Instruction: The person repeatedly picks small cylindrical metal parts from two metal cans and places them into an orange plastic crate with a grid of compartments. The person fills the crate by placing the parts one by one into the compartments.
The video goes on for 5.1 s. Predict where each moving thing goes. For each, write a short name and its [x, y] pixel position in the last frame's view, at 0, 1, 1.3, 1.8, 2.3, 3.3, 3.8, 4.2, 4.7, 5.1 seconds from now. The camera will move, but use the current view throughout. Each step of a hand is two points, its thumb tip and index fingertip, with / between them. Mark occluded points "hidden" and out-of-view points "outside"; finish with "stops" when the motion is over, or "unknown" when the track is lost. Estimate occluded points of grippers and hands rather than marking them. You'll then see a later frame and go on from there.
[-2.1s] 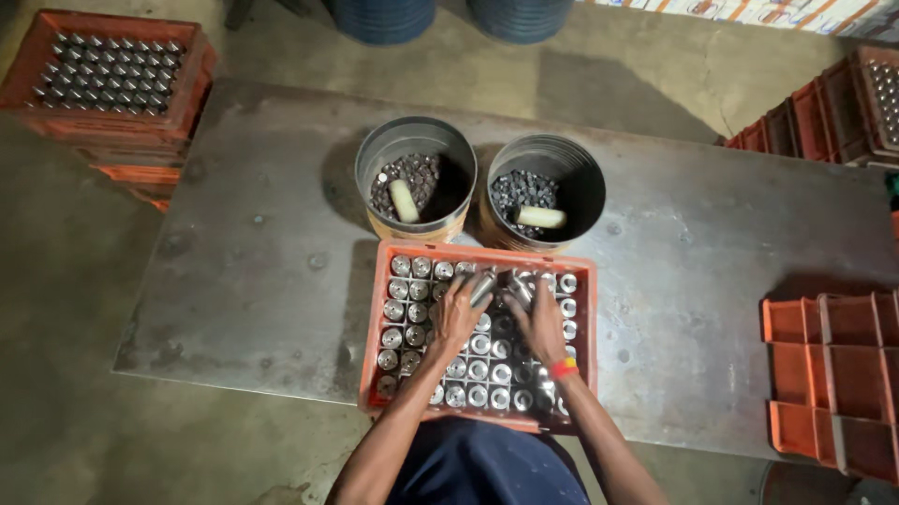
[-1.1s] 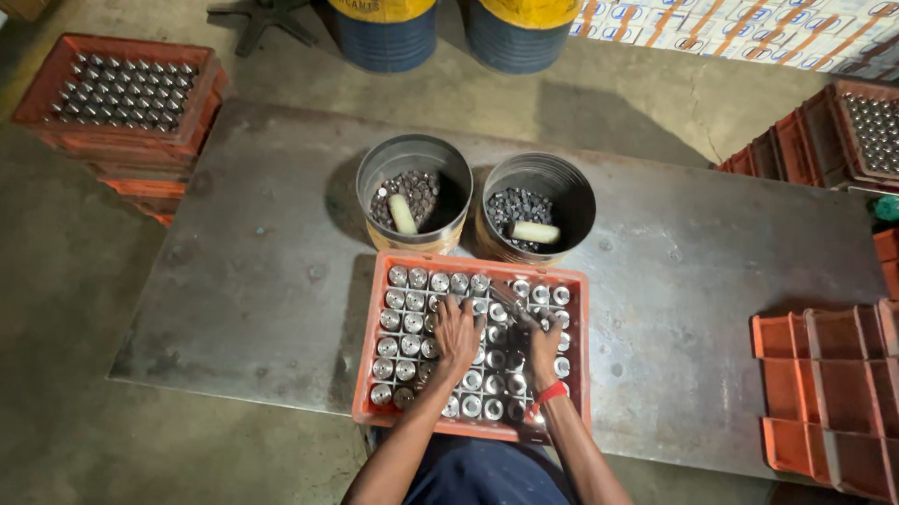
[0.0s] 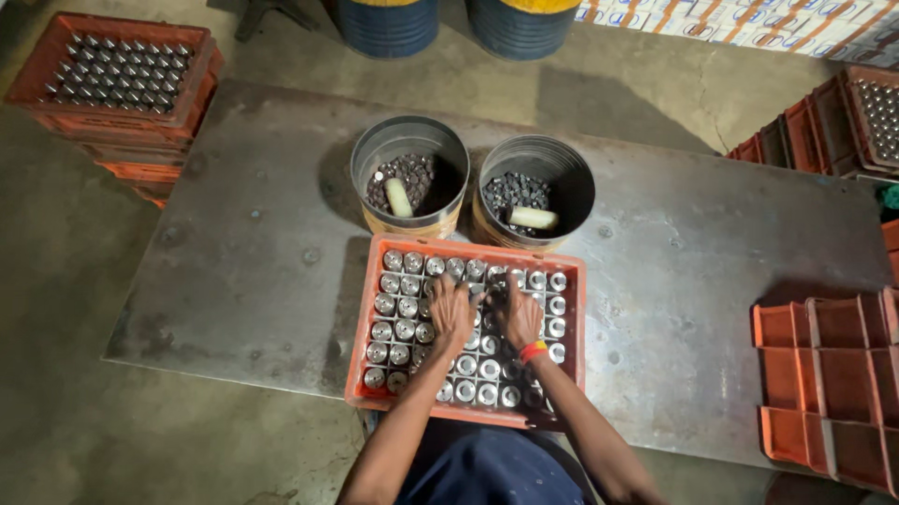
steel cylinder: hidden hidden hidden hidden hidden [491, 374] [528, 368] [491, 372] [492, 373] hidden
steel cylinder: hidden hidden hidden hidden hidden hidden hidden hidden [469, 403] [454, 382]
steel cylinder: hidden hidden hidden hidden hidden hidden hidden hidden [491, 398] [519, 396]
left hand: [487, 291]/[468, 283] [470, 336]/[457, 316] [478, 320]/[467, 308] [468, 353]/[472, 325] [476, 347]/[465, 327] [469, 385]/[456, 360] [441, 340]/[452, 336] [453, 398]/[470, 376] [459, 403]/[463, 398] [453, 371]/[445, 360]
right hand: [484, 295]/[506, 270] [494, 336]/[504, 315] [500, 332]/[511, 316] [496, 350]/[505, 326] [485, 353]/[498, 337] [496, 389]/[504, 363] [528, 359]/[529, 342] [503, 405]/[506, 374] [492, 413]/[496, 388] [503, 394]/[509, 376]

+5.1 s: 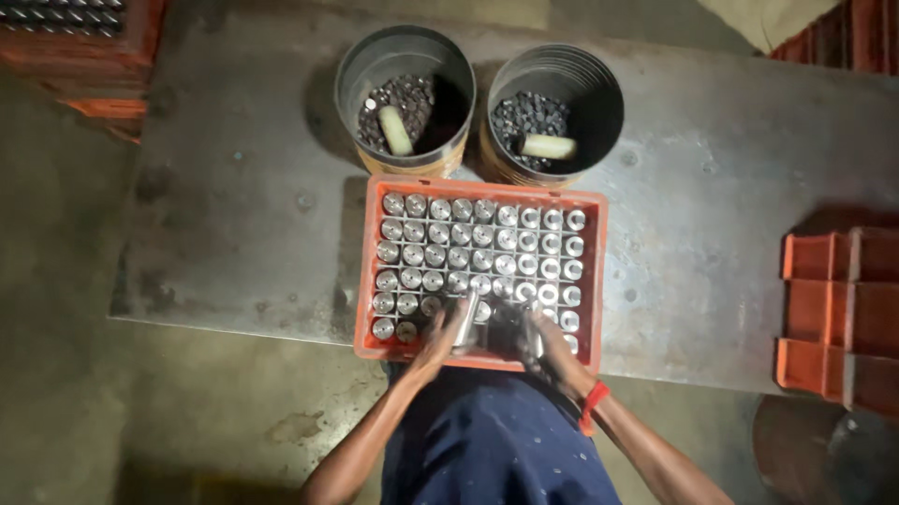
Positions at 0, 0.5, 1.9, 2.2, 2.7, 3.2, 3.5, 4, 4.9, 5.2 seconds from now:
steel cylinder: [465, 320] [478, 335] hidden hidden hidden hidden hidden hidden hidden hidden
steel cylinder: [531, 334] [500, 337] hidden hidden hidden hidden hidden hidden hidden hidden
steel cylinder: hidden hidden hidden hidden [574, 258] [551, 242] stops
steel cylinder: hidden hidden hidden hidden hidden hidden [571, 261] [552, 279] [550, 266] [550, 266]
left hand: [464, 310]/[455, 298] [482, 318]/[487, 309] [510, 241]/[516, 225] [534, 237]/[515, 224] [521, 246]/[506, 231] [513, 274]/[498, 255] [518, 266]/[500, 255] [514, 291]/[511, 264] [527, 300]/[519, 289] [521, 316]/[511, 288]
right hand: [514, 334]/[521, 315] [526, 304]/[529, 296] [555, 257]/[561, 223] [534, 240]/[554, 221] [555, 250]/[559, 250] [540, 283]/[547, 246] [556, 263]/[572, 242] [541, 294]/[550, 266] [604, 310]/[613, 300] [564, 312]/[567, 305]

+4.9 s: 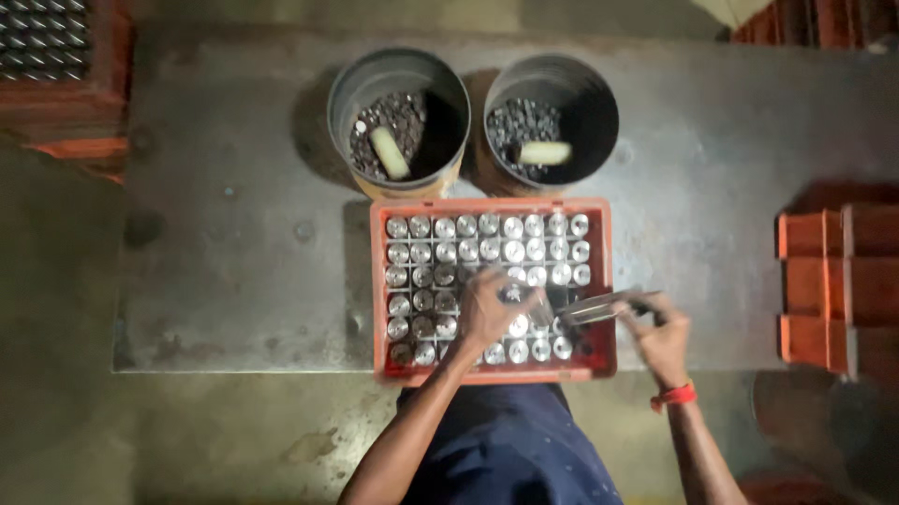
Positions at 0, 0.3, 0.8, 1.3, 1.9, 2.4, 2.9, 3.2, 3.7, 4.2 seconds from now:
steel cylinder: [596, 309] [582, 312] [551, 295] [551, 295] [551, 295] hidden hidden hidden hidden hidden
steel cylinder: hidden hidden [552, 323] [602, 327] [556, 319] [556, 319] [556, 319] hidden hidden hidden
steel cylinder: hidden hidden [549, 346] [549, 346] [552, 346] [578, 344] [557, 344] [553, 344] hidden hidden
left hand: [535, 303]/[525, 292] [530, 320]/[516, 291] [524, 333]/[515, 314] [500, 314]/[492, 306] [523, 354]/[535, 337] [529, 354]/[524, 340] [538, 364]/[540, 344] [548, 329]/[558, 316] [570, 309]/[564, 306] [555, 286]/[554, 292]
right hand: [612, 306]/[619, 295] [573, 312]/[574, 304] [562, 338]/[561, 314] [614, 314]/[611, 304] [568, 352]/[569, 337] [585, 356]/[591, 333] [572, 359]/[564, 342] [587, 358]/[579, 343] [579, 347]/[561, 334] [579, 354]/[579, 336]

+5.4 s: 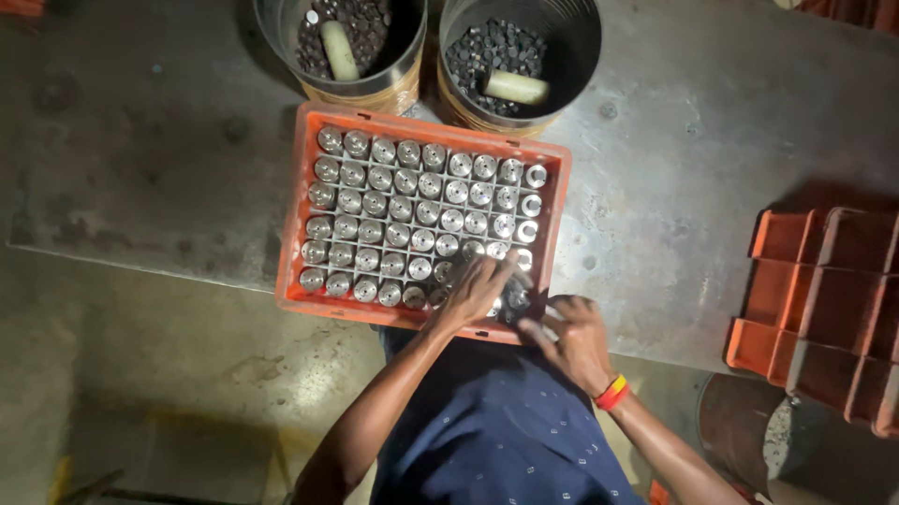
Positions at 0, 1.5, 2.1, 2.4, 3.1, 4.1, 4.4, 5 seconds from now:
steel cylinder: hidden hidden hidden hidden [525, 211] [543, 209] hidden hidden
left hand: [519, 262]/[504, 272] [528, 228]/[523, 212] [535, 181]/[520, 166] [537, 172]/[517, 160] [521, 178]/[530, 162] [301, 271]/[288, 255] [298, 275]/[284, 261] [378, 277]/[364, 255]
right hand: [532, 329]/[532, 314] [511, 284]/[530, 255] [519, 212]/[536, 184] [512, 208]/[524, 185] [526, 244]/[533, 200] [444, 223]/[456, 182] [432, 167]/[445, 123] [383, 77]/[385, 60]

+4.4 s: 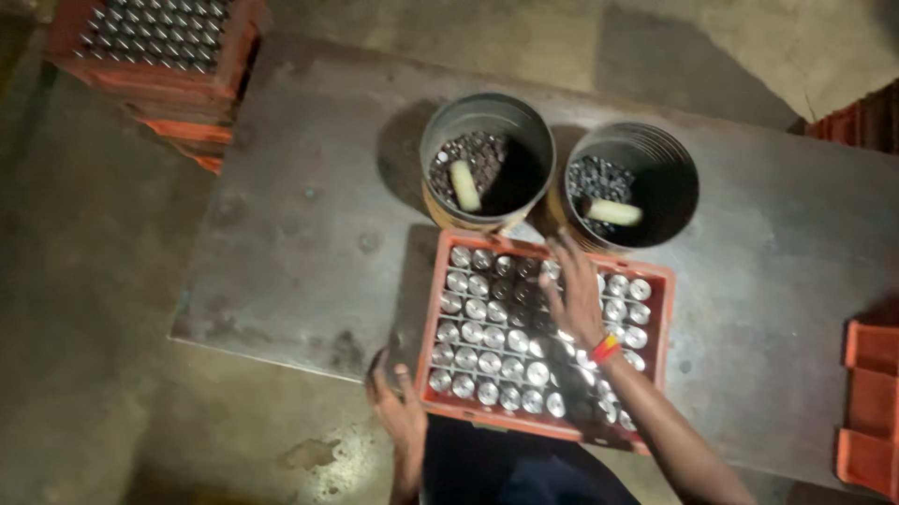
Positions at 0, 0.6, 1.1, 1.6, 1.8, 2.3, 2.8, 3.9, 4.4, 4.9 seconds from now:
handful of small dark caps: hidden hidden hidden hidden hidden [486, 185] [484, 167] [465, 389] [414, 404] [452, 401]
left hand: [402, 366]/[386, 352] [464, 368]/[450, 346] [468, 362]/[456, 340] [464, 374]/[454, 350] [463, 370]/[452, 347] [439, 369]/[425, 350] [415, 349]/[393, 334] [451, 364]/[466, 367] [398, 382]/[411, 380] [453, 379]/[453, 353]
right hand: [539, 276]/[551, 238] [474, 189]/[474, 175] [464, 212]/[460, 191] [486, 221]/[487, 213] [479, 202]/[473, 201] [469, 188]/[469, 184] [457, 154]/[464, 171] [471, 359]/[473, 348] [460, 386]/[462, 376] [467, 384]/[465, 375]

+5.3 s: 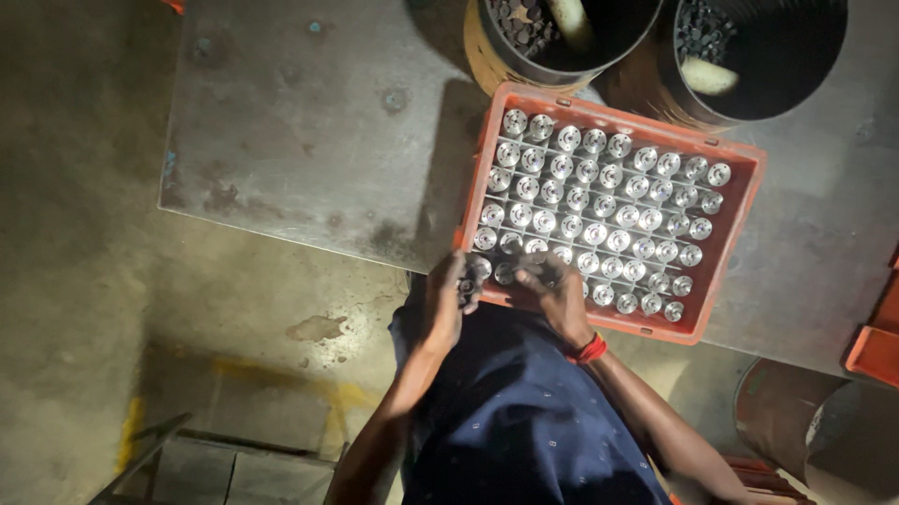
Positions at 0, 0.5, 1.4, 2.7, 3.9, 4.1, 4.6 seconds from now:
handful of small dark caps: [469, 285] [479, 287] [491, 284] [503, 291] [509, 287] [505, 287] [540, 292]
left hand: [458, 253]/[477, 264] [479, 262]/[484, 259] [489, 264]/[498, 278] [503, 256]/[508, 276] [512, 260]/[517, 268] [509, 260]/[521, 260] [557, 278]/[563, 266]
right hand: [519, 278]/[518, 265] [511, 270]/[510, 255] [522, 283]/[526, 273] [541, 283]/[545, 274] [548, 291]/[547, 275] [538, 287]/[537, 272] [559, 285]/[550, 270]

